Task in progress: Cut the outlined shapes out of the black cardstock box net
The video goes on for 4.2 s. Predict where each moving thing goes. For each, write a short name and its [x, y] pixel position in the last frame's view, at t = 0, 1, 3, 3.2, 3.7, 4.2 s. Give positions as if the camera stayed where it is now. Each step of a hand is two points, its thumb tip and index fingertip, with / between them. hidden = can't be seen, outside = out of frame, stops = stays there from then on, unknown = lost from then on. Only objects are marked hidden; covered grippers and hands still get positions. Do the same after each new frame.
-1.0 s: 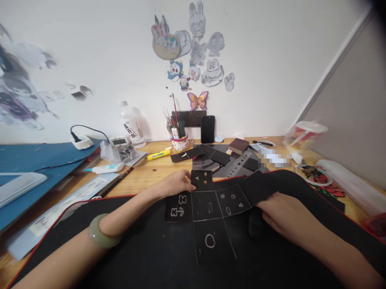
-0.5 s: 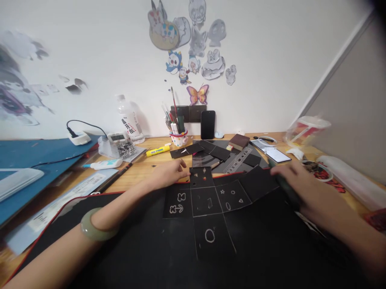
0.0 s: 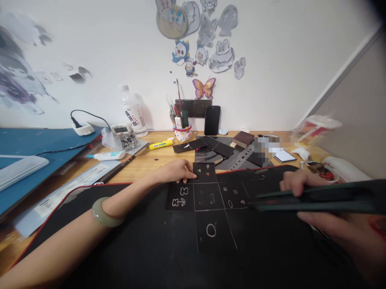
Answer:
black cardstock box net: [209, 197] [210, 182] [222, 197] [222, 197] [221, 200] [220, 200]
large dark green utility knife: hidden [297, 216] [318, 178] [329, 179] [337, 178] [324, 178]
left hand: [198, 177]/[193, 177] [198, 164]/[194, 157] unknown

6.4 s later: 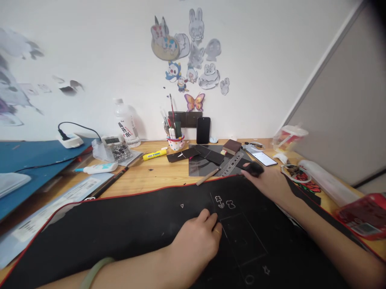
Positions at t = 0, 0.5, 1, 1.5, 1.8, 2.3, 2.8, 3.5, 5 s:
black cardstock box net: [241, 239] [245, 241] [242, 227] [242, 226] [242, 226] [242, 225] [241, 225] [241, 225] [244, 228]
large dark green utility knife: [253, 169] [266, 180] [263, 183] [261, 184] [257, 179] [260, 181] [257, 176] stops
left hand: [215, 236]/[218, 228] [226, 240]/[230, 224] [229, 223]/[227, 213] [227, 229]/[228, 221] [229, 229]/[226, 220] [229, 227]/[226, 222] [228, 225]/[225, 221] [230, 226]/[226, 221] [227, 230]/[229, 220]
right hand: [246, 172]/[244, 167] [233, 190]/[234, 189] [231, 193]/[230, 191] [230, 197]/[228, 194] [231, 194]/[231, 193] [233, 193]/[231, 193] [227, 190]/[235, 194] [226, 189]/[232, 193] [227, 194]/[230, 197]

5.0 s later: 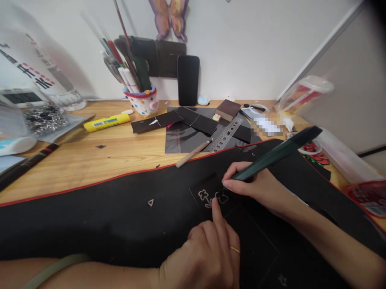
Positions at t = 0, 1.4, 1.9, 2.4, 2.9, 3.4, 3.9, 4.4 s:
black cardstock box net: [249, 237] [248, 241] [248, 242] [248, 242] [249, 242] [242, 242] [234, 229] [240, 237]
large dark green utility knife: [274, 156] [283, 155] [284, 155] [289, 152] [298, 160] [331, 162] [325, 164] [244, 149]
left hand: [223, 242]/[224, 218] [216, 239]/[224, 215] [214, 240]/[223, 217] [215, 242]/[224, 221] [218, 236]/[223, 218] [212, 190]/[217, 179] [183, 188]/[197, 176] [187, 162]/[181, 158]
right hand: [223, 182]/[227, 185] [224, 183]/[227, 185] [226, 180]/[229, 184] [227, 177]/[232, 182] [242, 174]/[243, 169] [242, 172]/[244, 164] [243, 159]/[239, 152] [254, 134]/[242, 133]

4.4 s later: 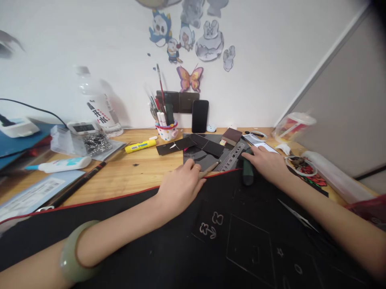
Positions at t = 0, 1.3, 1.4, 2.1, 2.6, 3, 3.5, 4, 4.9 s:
black cardstock box net: [250, 249] [250, 249] [250, 249] [246, 239] [246, 242] [249, 246] [247, 248] [239, 250] [235, 236]
large dark green utility knife: [247, 169] [248, 161] stops
slim beige craft knife: [208, 170] [253, 208] [265, 228] [246, 191] [274, 218] [308, 255] [264, 225] [330, 228] [244, 189]
left hand: [203, 179]/[198, 176] [270, 234]/[275, 246] [285, 248]/[297, 273] [226, 251]/[236, 247] [230, 250]/[230, 248] [234, 259]/[227, 241] [234, 276]/[222, 259] [235, 264]/[222, 237] [226, 243]/[220, 244]
right hand: [254, 157]/[244, 156] [271, 193]/[265, 164] [254, 213]/[241, 203] [217, 201]/[222, 202] [229, 202]/[237, 207] [253, 224]/[258, 232] [249, 205]/[251, 201] [272, 203]/[263, 200] [213, 196]/[225, 197]

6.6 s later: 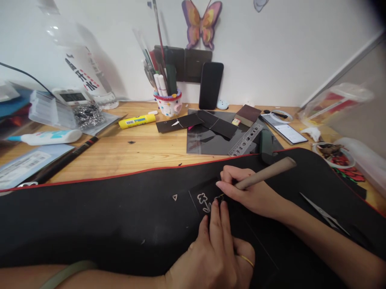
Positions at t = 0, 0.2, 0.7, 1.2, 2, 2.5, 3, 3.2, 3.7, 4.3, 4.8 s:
black cardstock box net: [244, 234] [245, 235] [244, 234] [241, 255] [246, 253] [248, 257] [247, 254] [248, 254] [248, 255] [258, 207] [257, 205]
slim beige craft knife: [261, 176] [262, 175] [261, 174] [258, 172] [265, 183] [269, 191] [268, 187] [268, 188] [266, 183] [256, 176] [264, 180]
left hand: [231, 244]/[227, 243] [230, 246]/[227, 242] [231, 246]/[227, 242] [213, 190]/[212, 177] [207, 187]/[212, 176] [211, 191]/[211, 181] [212, 193]/[211, 181] [211, 192]/[211, 181] [212, 191]/[210, 181] [213, 195]/[207, 193] [211, 193]/[210, 194]
right hand: [219, 183]/[234, 190] [220, 182]/[235, 189] [219, 181]/[237, 189] [220, 190]/[228, 195] [223, 192]/[234, 193] [220, 188]/[236, 195] [222, 187]/[236, 194] [224, 188]/[238, 194] [224, 189]/[238, 194] [222, 187]/[234, 192] [223, 189]/[237, 192]

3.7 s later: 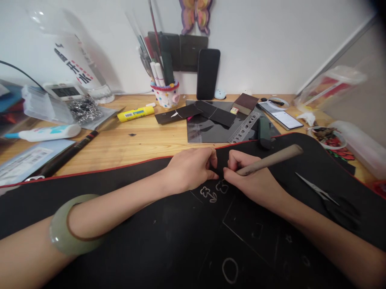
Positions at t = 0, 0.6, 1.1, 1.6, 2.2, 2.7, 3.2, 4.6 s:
black cardstock box net: [250, 226] [259, 185] [258, 184] [257, 184] [255, 177] [244, 165] [240, 152] [241, 154]
slim beige craft knife: [265, 162] [256, 157] [264, 160] [266, 163] [263, 161] [262, 157] [259, 154] [277, 160]
left hand: [215, 175]/[213, 166] [216, 178]/[210, 177] [214, 177]/[213, 178] [212, 176]/[214, 178] [215, 179]/[215, 181] [216, 181]/[215, 185] [220, 185]/[216, 188] [226, 201]/[230, 164]

